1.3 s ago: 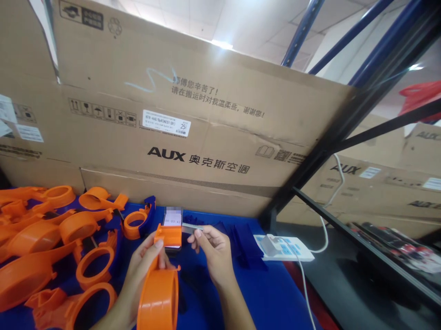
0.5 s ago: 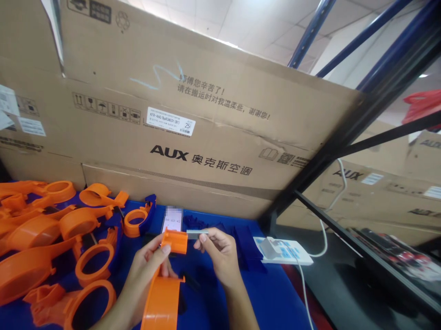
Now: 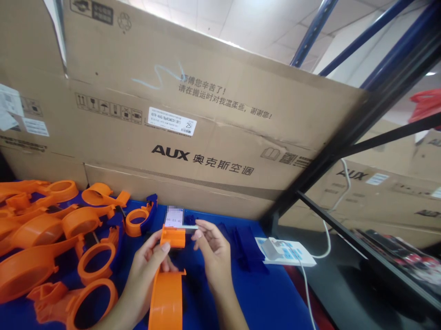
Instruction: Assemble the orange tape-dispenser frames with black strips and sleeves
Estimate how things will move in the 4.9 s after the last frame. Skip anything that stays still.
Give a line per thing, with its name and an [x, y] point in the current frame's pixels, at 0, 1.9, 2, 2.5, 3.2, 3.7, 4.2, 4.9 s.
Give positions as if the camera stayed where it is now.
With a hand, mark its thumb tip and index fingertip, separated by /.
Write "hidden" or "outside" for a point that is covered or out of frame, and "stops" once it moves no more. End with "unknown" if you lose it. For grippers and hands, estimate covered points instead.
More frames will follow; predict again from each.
orange tape-dispenser frame: [166, 286] [145, 284] [147, 285] [146, 282] [147, 282] [152, 284] [165, 292] [166, 295]
silver metal blade: [186, 227] [160, 221] [161, 222] [158, 220] [160, 220] [165, 222] hidden hidden
black plastic strip: hidden hidden hidden [177, 265] [182, 257] [189, 236] [184, 235] [181, 240]
left hand: [171, 238]/[173, 232] [153, 232]/[151, 256] [155, 234]/[151, 258] [151, 232]/[148, 256] [152, 231]/[150, 255] [160, 234]/[158, 257] [174, 244]/[173, 232] [178, 246]/[177, 236]
right hand: [197, 229]/[196, 222] [163, 275]/[163, 277] [167, 271]/[167, 276] [178, 264]/[176, 264] [181, 260]/[180, 258] [190, 242]/[190, 240] [191, 242]/[188, 233] [188, 249]/[183, 235]

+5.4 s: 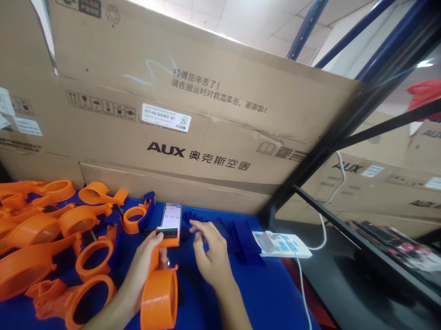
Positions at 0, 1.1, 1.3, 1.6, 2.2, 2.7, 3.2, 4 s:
small blue end cap: hidden [194, 229] [194, 230] [183, 232] [178, 238] stops
left hand: [165, 231]/[166, 242] [167, 232]/[168, 241] [165, 232]/[166, 240] [163, 233]/[163, 237] [161, 230]/[161, 238] [163, 231]/[163, 237] [164, 231]/[163, 239] [171, 241]/[169, 246]
right hand: [198, 234]/[188, 220] [190, 226]/[191, 236] [190, 228]/[189, 227] [186, 237]/[184, 241] [186, 245]/[182, 245] [180, 245]/[182, 247] [178, 245]/[181, 244] [183, 248]/[183, 250]

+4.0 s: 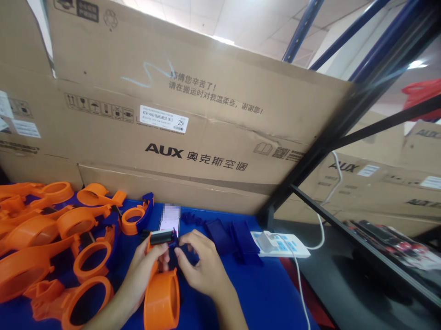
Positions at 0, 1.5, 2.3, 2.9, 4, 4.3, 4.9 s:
orange tape-dispenser frame: [161, 289] [160, 300] [152, 301] [166, 294] [168, 297] [170, 296] [165, 280]
black plastic strip: [161, 237] [166, 244] [163, 248] hidden hidden hidden [169, 229]
small blue end cap: [174, 241] [177, 251] [173, 256] [174, 248] [172, 253] [172, 251] [175, 246]
left hand: [169, 241]/[167, 246] [171, 249]/[171, 254] [165, 259]/[184, 252] [180, 247]/[182, 233] [179, 259]/[180, 234] [177, 259]/[178, 235] [163, 239]/[169, 239]
right hand: [180, 249]/[180, 251] [181, 259]/[186, 261] [176, 250]/[163, 251] [174, 243]/[180, 253] [174, 247]/[175, 250] [173, 245]/[175, 249] [212, 220]/[209, 221]

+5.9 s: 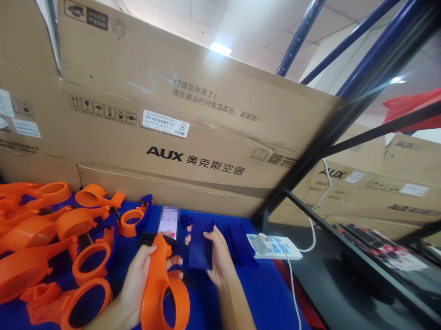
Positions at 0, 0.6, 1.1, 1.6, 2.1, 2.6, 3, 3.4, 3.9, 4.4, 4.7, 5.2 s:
orange tape-dispenser frame: [161, 284] [166, 280] [181, 275] [166, 283] [173, 278] [180, 272] [182, 273] [184, 274] [170, 246] [160, 238] [160, 239] [181, 247]
curved blue plastic sleeve: [201, 244] [199, 254] [196, 250] [191, 259] [199, 249] [194, 247] [194, 247] [194, 249] [186, 254] [169, 250] [168, 250] [181, 230]
left hand: [161, 242]/[170, 237] [165, 238]/[169, 237] [168, 240]/[171, 234] [161, 234]/[168, 235] [165, 240]/[163, 229] [168, 240]/[160, 224] [170, 241]/[160, 226] [170, 242]/[160, 226] [166, 245]/[157, 222] unknown
right hand: [204, 231]/[201, 223] [195, 250]/[182, 228] [185, 253]/[183, 224] [186, 239]/[183, 223] [198, 232]/[191, 220] [183, 244]/[183, 226] [181, 246]/[180, 231] [180, 247]/[179, 236] [176, 260]/[179, 234] [163, 267]/[167, 247] [162, 270]/[167, 250] [191, 242]/[194, 224]

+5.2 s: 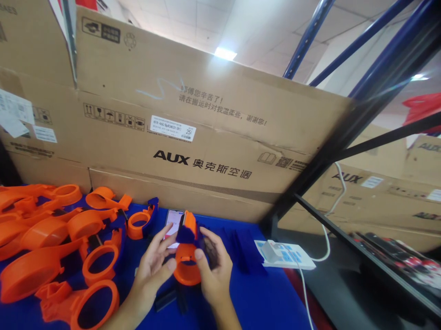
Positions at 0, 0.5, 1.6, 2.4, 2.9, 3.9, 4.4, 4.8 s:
orange tape-dispenser frame: [187, 252] [188, 252] hidden [97, 232] stops
curved blue plastic sleeve: [187, 235] [200, 236] hidden [116, 220] stops
orange tape-dispenser frame: [78, 304] [78, 304] [78, 304] [86, 312] [136, 286] [212, 247] [201, 283] [175, 246]
right hand: [197, 247]/[200, 229] [202, 232]/[197, 225] [203, 234]/[187, 238] [195, 239]/[184, 244] [191, 242]/[182, 248] [235, 247]/[224, 231] [210, 244]/[199, 243] [209, 233]/[206, 223]

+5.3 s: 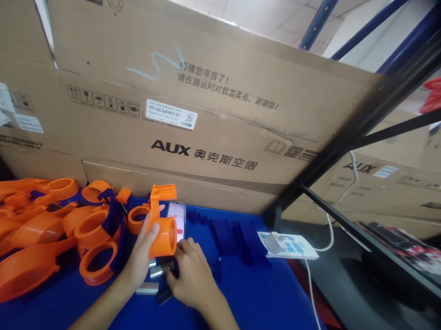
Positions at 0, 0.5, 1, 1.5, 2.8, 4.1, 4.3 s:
orange tape-dispenser frame: [162, 225] [166, 228] [168, 233] [173, 265] [171, 279] [166, 275] [164, 274]
silver metal blade: [161, 270] [165, 271] [189, 245] [202, 233] [203, 226] [196, 225] [197, 226]
left hand: [156, 221]/[158, 206] [165, 224]/[165, 208] [171, 226]/[169, 218] [177, 231]/[177, 239] [179, 235]/[179, 237] [177, 232]/[178, 223] [177, 233]/[177, 220]
right hand: [168, 267]/[167, 255] [175, 267]/[173, 264] [194, 244]/[187, 245] [205, 237]/[201, 224] [205, 228]/[203, 234] [199, 231]/[193, 241] [201, 230]/[195, 246]

